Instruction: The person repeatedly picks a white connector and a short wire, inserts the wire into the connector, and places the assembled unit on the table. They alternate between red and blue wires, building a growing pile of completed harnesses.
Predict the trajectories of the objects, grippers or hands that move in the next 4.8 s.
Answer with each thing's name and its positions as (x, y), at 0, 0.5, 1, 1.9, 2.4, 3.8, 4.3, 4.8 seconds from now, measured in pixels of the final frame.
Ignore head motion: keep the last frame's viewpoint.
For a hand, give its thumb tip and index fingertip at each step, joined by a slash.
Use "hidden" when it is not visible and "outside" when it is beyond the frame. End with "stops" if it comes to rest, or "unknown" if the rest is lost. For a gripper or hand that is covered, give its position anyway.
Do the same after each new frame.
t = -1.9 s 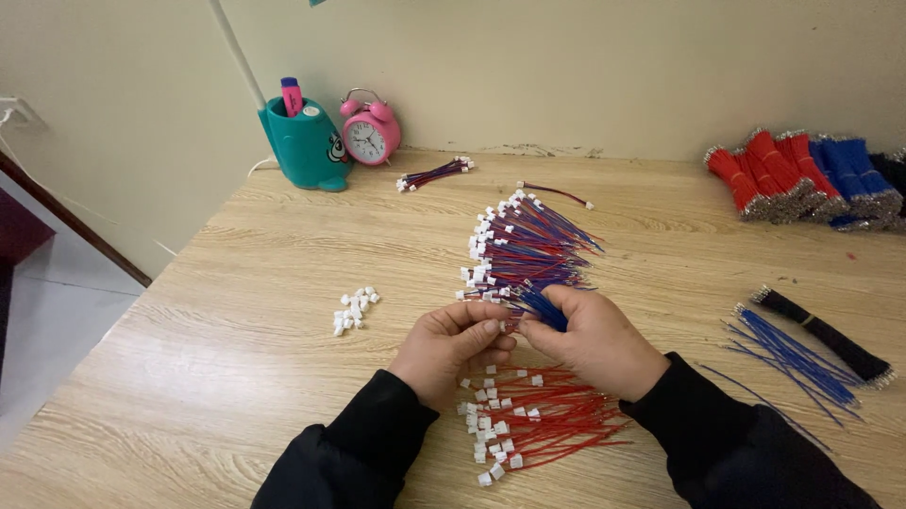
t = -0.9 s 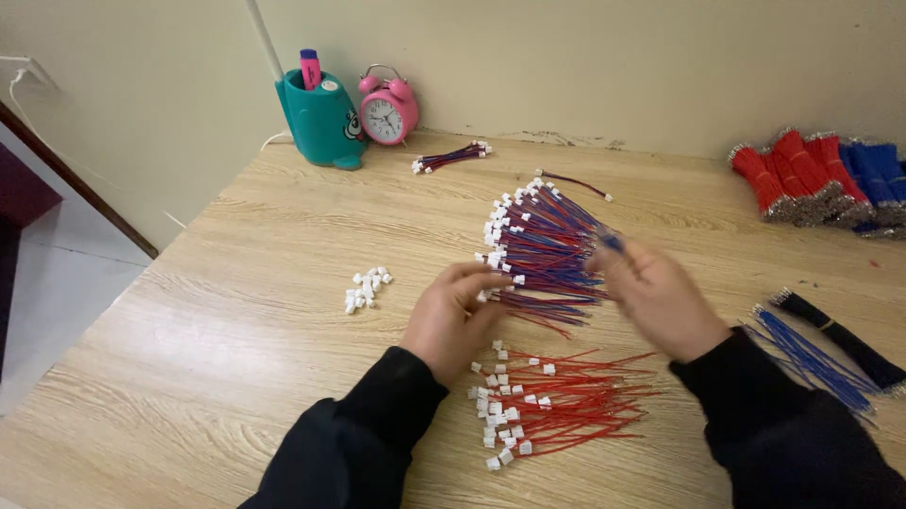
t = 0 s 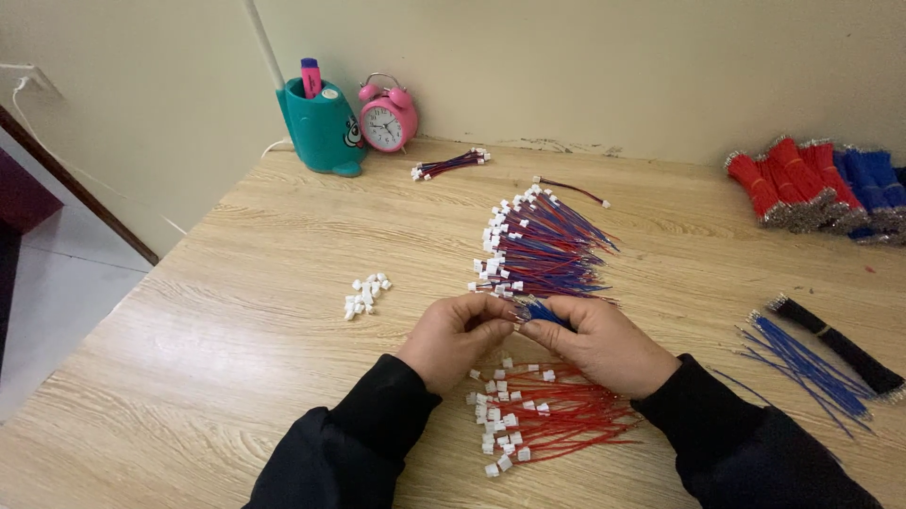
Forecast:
right hand: (520, 314)/(526, 334) (524, 309)/(527, 326) (529, 320)/(534, 322) (536, 320)/(544, 325) (527, 317)/(536, 322) (525, 315)/(525, 334) (528, 311)/(531, 326) (528, 313)/(532, 320)

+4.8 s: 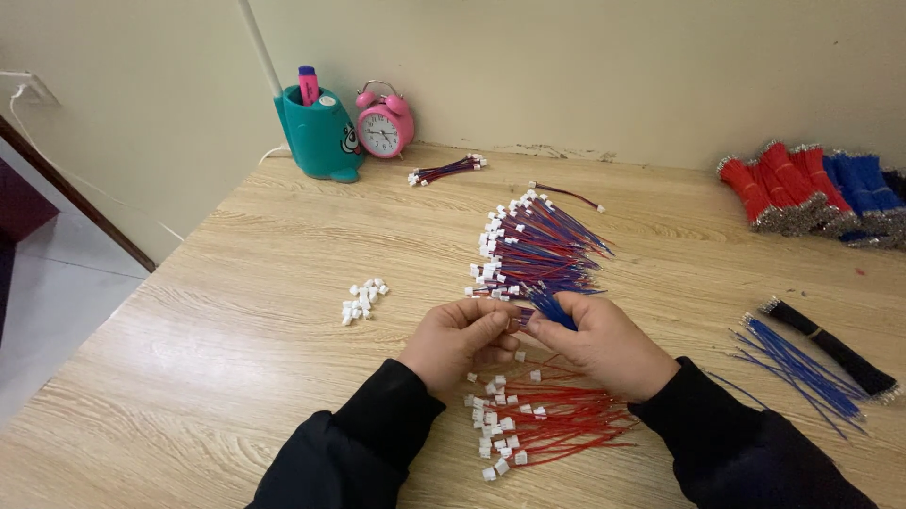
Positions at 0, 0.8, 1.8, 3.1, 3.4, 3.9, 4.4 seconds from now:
bunch of blue wires: (551, 308) (550, 312) (572, 269) (551, 307) stops
red wire with white connector: (520, 325) (522, 329) (551, 337) hidden hidden hidden hidden
red wire with white connector: hidden hidden hidden (533, 342) (519, 324) stops
left hand: (505, 316)/(514, 316) (508, 322)/(513, 307) (526, 351)/(530, 330) (514, 324)/(513, 321) (501, 315)/(512, 308) stops
right hand: (525, 317)/(530, 324) (529, 323)/(536, 327) (563, 275)/(568, 308) (522, 307)/(543, 329) (530, 319)/(541, 334) stops

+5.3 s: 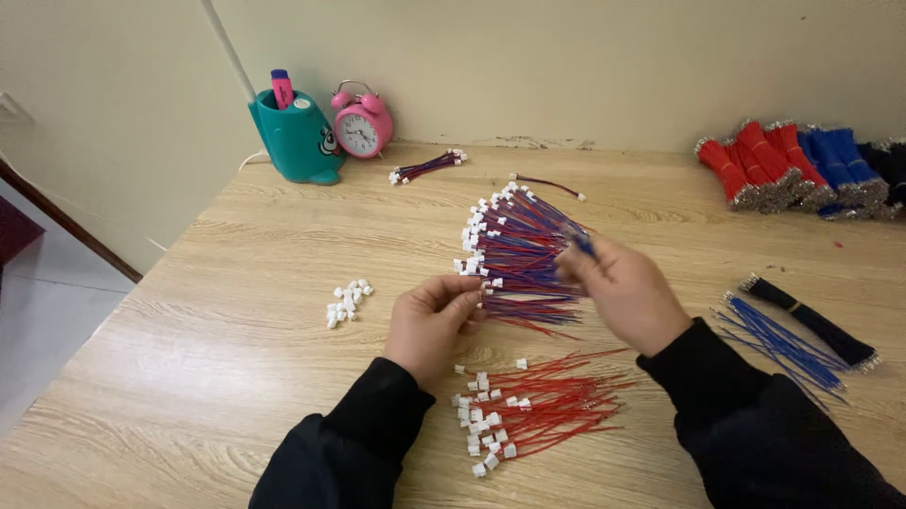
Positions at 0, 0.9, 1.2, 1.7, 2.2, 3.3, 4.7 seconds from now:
bunch of blue wires: (580, 242) (534, 287) (520, 301) (519, 306) (534, 298) (533, 292) (539, 297)
red wire with white connector: hidden (526, 324) (518, 326) (517, 333) (518, 338) (510, 318) (506, 307)
left hand: (476, 297)/(479, 285) (510, 331)/(517, 316) (508, 314)/(508, 308) (507, 312)/(506, 311) (499, 309)/(502, 305) (497, 305)/(499, 305) (487, 305)/(491, 294)
right hand: (563, 249)/(564, 273) (530, 290)/(536, 320) (519, 304)/(525, 325) (510, 305)/(515, 324) (510, 300)/(515, 310) (511, 287)/(528, 325) (518, 308)/(517, 304)

